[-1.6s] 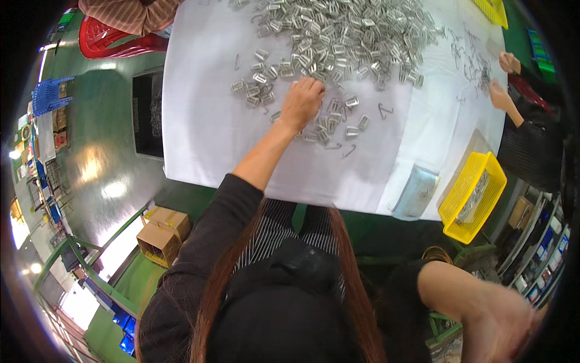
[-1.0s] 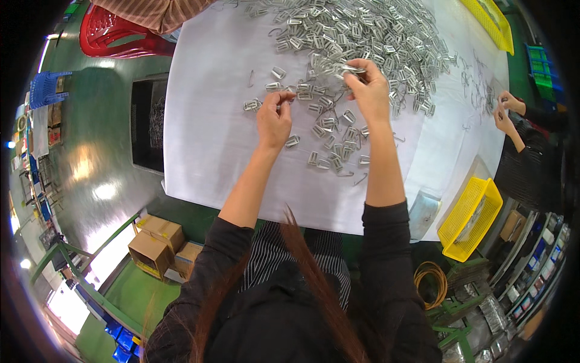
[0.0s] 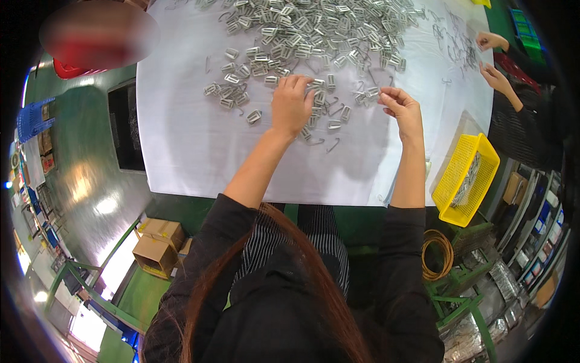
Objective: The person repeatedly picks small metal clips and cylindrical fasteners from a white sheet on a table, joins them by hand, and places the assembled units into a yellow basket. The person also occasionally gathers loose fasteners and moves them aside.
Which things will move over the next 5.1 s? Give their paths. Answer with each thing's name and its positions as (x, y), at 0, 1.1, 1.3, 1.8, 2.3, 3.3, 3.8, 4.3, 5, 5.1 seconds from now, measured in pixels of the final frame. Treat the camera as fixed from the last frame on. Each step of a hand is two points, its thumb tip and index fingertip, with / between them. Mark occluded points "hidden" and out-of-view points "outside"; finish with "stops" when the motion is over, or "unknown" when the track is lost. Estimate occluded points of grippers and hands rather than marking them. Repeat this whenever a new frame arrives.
bunch of slotted metal clips: (372, 93) (379, 99) (386, 113) (379, 131) (381, 117) (356, 116) (344, 110) (335, 70) (316, 111) (310, 102)
bunch of slotted metal clips: hidden (317, 88) (314, 90) (305, 93) (319, 89) (303, 76) (284, 95) (258, 116) (215, 130) (224, 122)
left hand: (312, 92)/(309, 81) (330, 76)/(328, 78) (346, 90)/(341, 86) (314, 86)/(311, 88) (325, 95)/(316, 90) (310, 72)/(305, 75) (296, 75)/(297, 81) (276, 94)/(276, 102) (223, 112)/(227, 118) (240, 113)/(239, 116)
right hand: (385, 95)/(384, 90) (373, 89)/(375, 89) (378, 102)/(377, 98) (371, 122)/(370, 119) (385, 114)/(380, 105) (351, 116)/(356, 113) (346, 113)/(353, 113) (331, 71)/(337, 69) (300, 98)/(302, 99) (298, 102)/(302, 101)

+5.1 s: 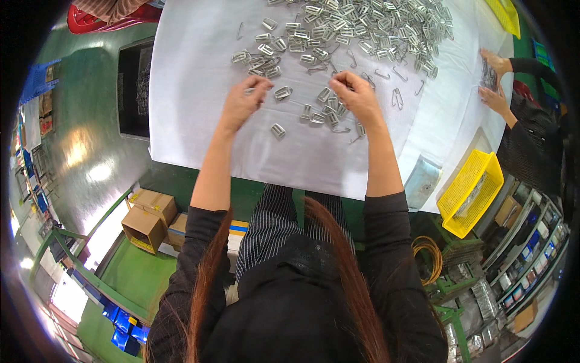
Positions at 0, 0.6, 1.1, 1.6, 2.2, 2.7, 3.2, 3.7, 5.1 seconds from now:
bunch of slotted metal clips: (344, 88) (344, 111) (358, 124) (473, 208) hidden hidden hidden hidden hidden
bunch of slotted metal clips: (249, 93) (258, 102) (305, 111) (286, 107) (328, 90) (337, 88) (304, 107) (327, 106) hidden
left hand: (268, 85)/(266, 90) (270, 87)/(274, 94) (306, 110)/(298, 100) (287, 107)/(275, 100) (333, 98)/(317, 93) (342, 90)/(332, 80) (313, 95)/(317, 99) (336, 110)/(322, 102) (365, 133)/(363, 123)
right hand: (333, 86)/(336, 85) (335, 112)/(340, 108) (346, 126)/(353, 125) (469, 202)/(470, 203) (354, 112)/(362, 104) (345, 107)/(356, 104) (350, 110)/(354, 102) (352, 126)/(365, 124) (409, 133)/(411, 127)

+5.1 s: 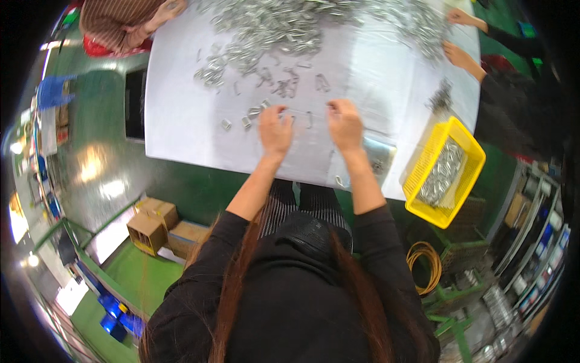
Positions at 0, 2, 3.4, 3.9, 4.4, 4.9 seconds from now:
bunch of slotted metal clips: hidden hidden (187, 85) (193, 78) (202, 68) (186, 95)
bunch of slotted metal clips: hidden hidden (220, 61) (233, 66) (223, 59) (221, 67)
cluster of wire hooks: (287, 85) (282, 90) (253, 112) stops
left hand: (295, 117)/(291, 109) (252, 95)/(237, 82) (184, 79)/(188, 74) (189, 79)/(189, 75) (203, 68)/(199, 68) (186, 84)/(191, 86)
right hand: (336, 110)/(338, 104) (294, 79)/(296, 60) (221, 65)/(221, 59) (226, 70)/(228, 66) (218, 59)/(221, 59) (211, 62)/(215, 62)

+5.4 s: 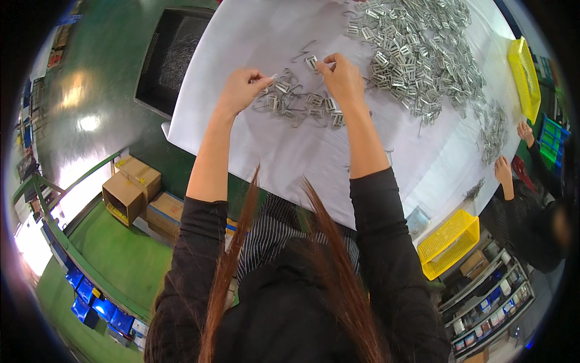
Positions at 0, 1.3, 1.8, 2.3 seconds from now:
bunch of slotted metal clips: (267, 83) (266, 105) (299, 86) (299, 88)
bunch of slotted metal clips: (314, 64) (362, 103) (373, 118) (380, 129)
left hand: (272, 80)/(266, 85) (263, 85)/(270, 91) (299, 88)/(290, 90) (301, 94)/(297, 95)
right hand: (316, 67)/(328, 64) (358, 101)/(362, 104) (374, 118)/(376, 122) (383, 128)/(382, 128)

